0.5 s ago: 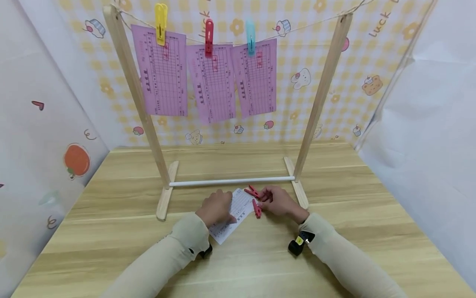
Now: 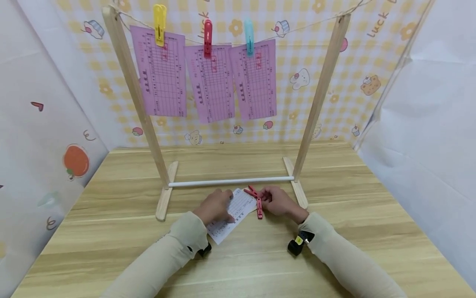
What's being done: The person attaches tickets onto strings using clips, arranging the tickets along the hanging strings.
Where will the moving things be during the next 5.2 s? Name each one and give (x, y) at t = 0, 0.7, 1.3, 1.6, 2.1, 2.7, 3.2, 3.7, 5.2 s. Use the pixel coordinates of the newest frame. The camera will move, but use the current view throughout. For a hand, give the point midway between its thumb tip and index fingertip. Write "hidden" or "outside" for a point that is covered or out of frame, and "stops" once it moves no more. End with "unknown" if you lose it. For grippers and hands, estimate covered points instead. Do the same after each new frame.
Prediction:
white paper ticket: (234, 214) (233, 213) (232, 212) (232, 210) (230, 207) (228, 217) (228, 210) (224, 208) (228, 198)
red clip: (260, 209) (254, 212) (254, 211) (258, 210) (263, 207) (264, 208) (264, 208) (265, 208) (271, 204)
left hand: (230, 210) (229, 212) (228, 212) (227, 212) (222, 209) (219, 208) (221, 211) (217, 207) (226, 190)
right hand: (259, 203) (252, 207) (251, 210) (254, 209) (257, 209) (258, 210) (257, 211) (258, 210) (264, 202)

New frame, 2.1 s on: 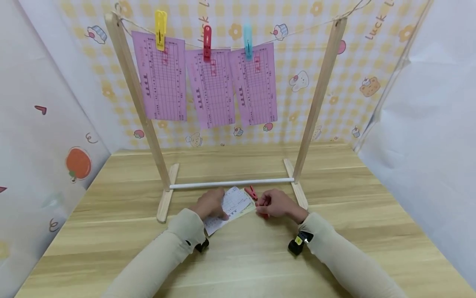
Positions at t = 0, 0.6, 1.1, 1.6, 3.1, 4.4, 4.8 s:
white paper ticket: (230, 209) (228, 218) (228, 212) (225, 210) (229, 199) (240, 187) (247, 182)
red clip: (263, 209) (264, 209) (264, 209) (265, 210) (271, 205) (276, 202) (278, 199)
left hand: (223, 210) (219, 209) (221, 212) (217, 208) (226, 191) (236, 182) (241, 178)
right hand: (257, 210) (258, 211) (258, 212) (258, 211) (264, 203) (269, 200) (272, 197)

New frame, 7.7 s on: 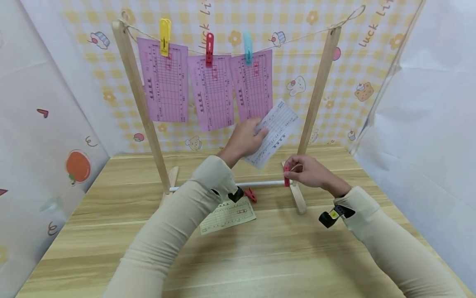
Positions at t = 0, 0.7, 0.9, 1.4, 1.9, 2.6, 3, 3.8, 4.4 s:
white paper ticket: (273, 134) (277, 124) (280, 119) (287, 112) (291, 105) (294, 91) (294, 85) stops
red clip: (286, 177) (287, 170) (288, 167) (289, 160) (290, 153) (295, 146) (294, 126) (303, 86) (302, 48)
left hand: (267, 127) (270, 116) (274, 112) (278, 104) (281, 96) (282, 84) (282, 81) (278, 81) (282, 79)
right hand: (283, 174) (284, 167) (285, 163) (287, 156) (287, 149) (290, 143) (293, 123) (303, 74) (304, 34)

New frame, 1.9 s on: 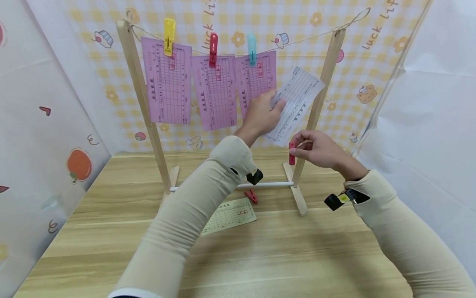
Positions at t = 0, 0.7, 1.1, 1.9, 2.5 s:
white paper ticket: (294, 106) (297, 93) (297, 86) stops
red clip: (292, 154) (297, 147) (297, 127) (306, 87) (306, 49)
left hand: (283, 98) (285, 85) (285, 82) (281, 82) (285, 80)
right hand: (289, 150) (292, 145) (295, 124) (307, 76) (308, 36)

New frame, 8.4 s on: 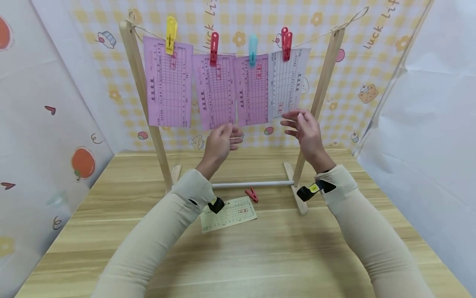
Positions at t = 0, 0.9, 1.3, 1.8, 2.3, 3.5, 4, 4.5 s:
red clip: (252, 195) (252, 195) (252, 195) (252, 195) (253, 194) (258, 195) (263, 200) (266, 202)
left hand: (233, 126) (229, 177) (221, 198) (218, 213) (219, 220) (216, 216) (215, 215) (216, 212)
right hand: (292, 112) (272, 151) (261, 168) (256, 187) (252, 194) (255, 201) (260, 207) (265, 209)

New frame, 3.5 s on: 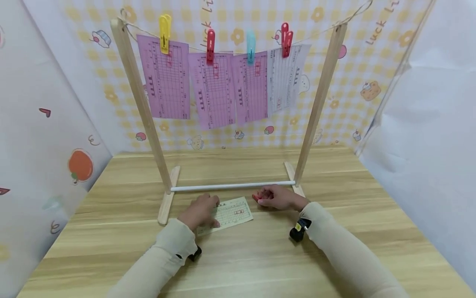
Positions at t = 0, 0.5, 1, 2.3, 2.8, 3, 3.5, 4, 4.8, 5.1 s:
yellow paper ticket: (226, 214) (225, 211) (224, 213) (242, 192) (251, 181) (256, 177) (262, 166) (266, 155) (276, 138) (280, 136)
red clip: (258, 197) (263, 202) (267, 204) (284, 197) (288, 190) (289, 187) (291, 181) (292, 175) (293, 166) (294, 162)
left hand: (215, 218) (214, 217) (216, 215) (232, 189) (242, 178) (246, 174) (251, 163) (256, 153) (267, 137) (270, 134)
right hand: (256, 202) (261, 209) (265, 211) (278, 194) (282, 188) (284, 186) (285, 179) (287, 173) (287, 163) (289, 159)

